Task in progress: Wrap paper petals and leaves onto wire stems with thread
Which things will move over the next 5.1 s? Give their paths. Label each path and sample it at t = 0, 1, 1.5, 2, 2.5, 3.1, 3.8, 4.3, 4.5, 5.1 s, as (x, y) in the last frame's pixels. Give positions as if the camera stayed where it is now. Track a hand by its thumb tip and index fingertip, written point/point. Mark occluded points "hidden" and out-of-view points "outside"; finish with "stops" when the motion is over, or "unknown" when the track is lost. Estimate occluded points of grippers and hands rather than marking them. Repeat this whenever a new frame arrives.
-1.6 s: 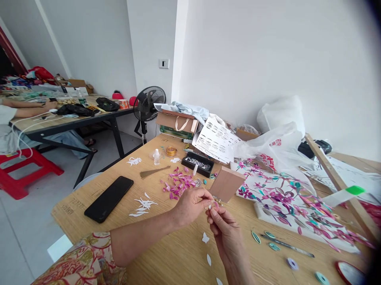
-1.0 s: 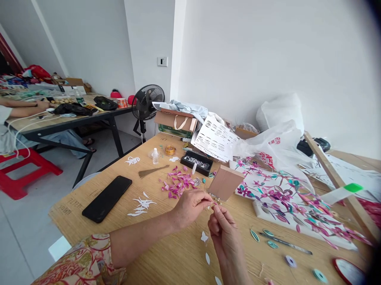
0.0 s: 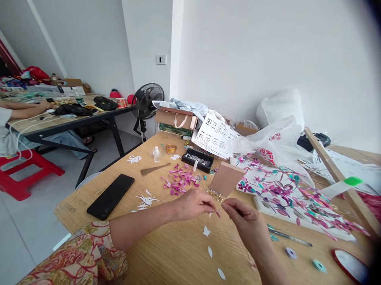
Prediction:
paper petal on wire, partly wrapped in pink: (214, 212) (216, 204) (220, 212) (217, 212) (215, 205) (217, 209) (218, 207) (220, 215) (216, 207) (219, 212)
thin pale thread strand: (251, 261) hidden hidden hidden hidden hidden hidden (238, 251) (237, 252) (235, 256)
left hand: (216, 210)/(217, 212) (217, 202)/(218, 203) (223, 210)/(223, 212) (218, 208)/(219, 212) (216, 203)/(217, 205) (221, 206)/(219, 207) (220, 204)/(221, 206) (223, 212)/(224, 215) (218, 203)/(219, 206) (221, 208)/(222, 210)
right hand: (220, 206)/(222, 212) (212, 212)/(212, 219) (225, 210)/(225, 215) (229, 213)/(228, 218) (213, 219)/(212, 226) (219, 214)/(217, 219) (216, 211)/(215, 217) (225, 206)/(224, 213) (214, 213)/(212, 219) (222, 208)/(220, 215)

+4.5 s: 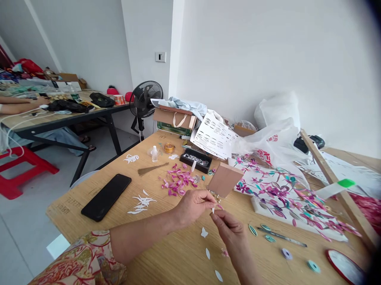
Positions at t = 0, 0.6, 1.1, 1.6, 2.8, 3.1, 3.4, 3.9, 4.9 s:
paper petal on wire, partly wrapped in pink: (215, 208) (218, 213) (220, 216) (214, 204) (219, 217) (217, 210) (196, 169) (121, 112) (128, 118)
thin pale thread strand: (235, 255) (233, 258) (238, 254) hidden (238, 262) (237, 260) (221, 201) (196, 185) (198, 200)
left hand: (217, 205)/(218, 207) (220, 210)/(220, 212) (220, 215)/(222, 218) (215, 202)/(217, 205) (222, 215)/(221, 215) (219, 207)/(218, 208) (194, 171)/(196, 169) (118, 117)/(120, 111) unknown
right hand: (212, 214)/(211, 220) (220, 210)/(218, 216) (223, 211)/(224, 218) (210, 218)/(207, 226) (225, 210)/(225, 218) (231, 219)/(231, 227) (244, 227)/(244, 237) (246, 235)/(248, 246) (300, 272)/(297, 273)

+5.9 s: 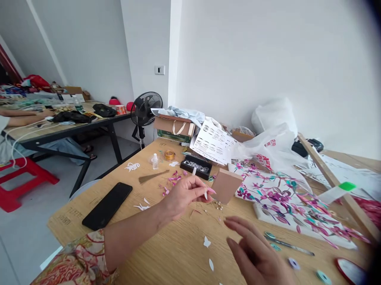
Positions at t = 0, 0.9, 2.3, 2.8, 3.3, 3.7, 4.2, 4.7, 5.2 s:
paper petal on wire, partly wrapped in pink: (207, 193) (210, 196) (213, 202) (213, 202) (210, 202) stops
thin pale thread strand: (215, 215) hidden hidden hidden hidden hidden hidden hidden (248, 258)
left hand: (210, 188)/(209, 191) (211, 194)/(212, 197) (214, 204)/(216, 204) (214, 206)/(215, 201) (215, 199)/(212, 201) (214, 201)/(213, 201) (213, 201)/(212, 202) (213, 202)/(213, 203) (210, 201)/(212, 203)
right hand: (223, 233)/(219, 218) (212, 198)/(210, 198) (217, 200)/(218, 203) (218, 200)/(218, 204) (215, 200)/(215, 205) (216, 201)/(216, 205) (214, 202)/(214, 204) (216, 204)/(215, 206) (213, 204)/(212, 206)

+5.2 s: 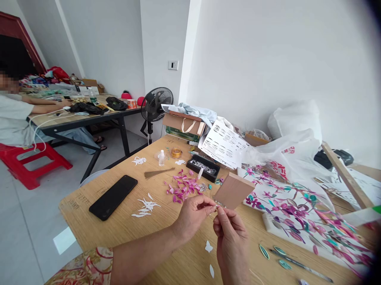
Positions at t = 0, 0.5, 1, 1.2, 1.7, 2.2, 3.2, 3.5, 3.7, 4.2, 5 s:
paper petal on wire, partly wrapped in pink: (217, 207) (217, 207) (214, 209) (214, 209) (211, 203) (221, 224) (217, 206) (222, 224) (221, 218) (222, 226) (216, 208)
thin pale thread strand: (256, 276) (256, 276) (254, 278) (255, 279) (210, 210) hidden hidden hidden (224, 230) (228, 239) hidden
left hand: (217, 207)/(218, 209) (217, 207)/(218, 208) (213, 207)/(216, 209) (213, 206)/(216, 210) (207, 201)/(212, 205) (223, 220)/(222, 223) (214, 206)/(218, 211) (221, 220)/(224, 226) (220, 213)/(220, 218) (226, 221)/(222, 223) (216, 204)/(216, 208)
right hand: (220, 210)/(219, 212) (219, 209)/(218, 211) (217, 210)/(216, 214) (217, 210)/(216, 214) (211, 216)/(211, 216) (226, 212)/(225, 216) (218, 226)/(213, 234) (234, 212)/(230, 218) (229, 210)/(226, 215) (227, 207)/(224, 212) (209, 217)/(208, 227)

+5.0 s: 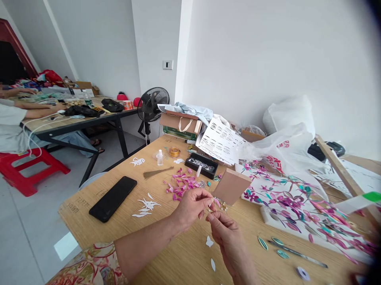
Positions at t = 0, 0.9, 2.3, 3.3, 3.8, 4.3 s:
paper petal on wire, partly wrapped in pink: (214, 203) (215, 207) (224, 220) (219, 204) (225, 221) (220, 215)
left hand: (215, 199)/(214, 203) (216, 203)/(217, 207) (224, 216)/(223, 220) (218, 203)/(219, 207) (225, 218)/(225, 221) (219, 215)/(223, 221)
right hand: (208, 213)/(207, 222) (207, 214)/(205, 223) (227, 209)/(225, 216) (214, 222)/(209, 229) (228, 210)/(224, 215) (226, 220)/(222, 225)

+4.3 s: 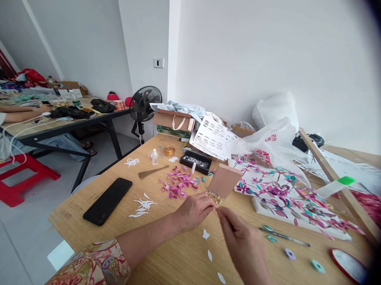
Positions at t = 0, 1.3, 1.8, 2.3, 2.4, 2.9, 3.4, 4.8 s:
paper petal on wire, partly wrapped in pink: (214, 207) (214, 203) (222, 218) (219, 209) (217, 207) (221, 222) (213, 203) (215, 209)
thin pale thread strand: hidden hidden (226, 229) (223, 231) (223, 231) (220, 234) (210, 213) hidden
left hand: (214, 207)/(217, 213) (212, 202)/(214, 206) (221, 216)/(222, 220) (217, 207)/(218, 209) (214, 205)/(217, 207) (219, 219)/(223, 225) (211, 202)/(214, 205) (214, 207)/(216, 209)
right hand: (219, 212)/(216, 217) (209, 213)/(206, 221) (225, 201)/(222, 207) (215, 206)/(213, 214) (210, 211)/(207, 219) (230, 206)/(227, 211) (208, 223)/(204, 231) (209, 218)/(206, 228)

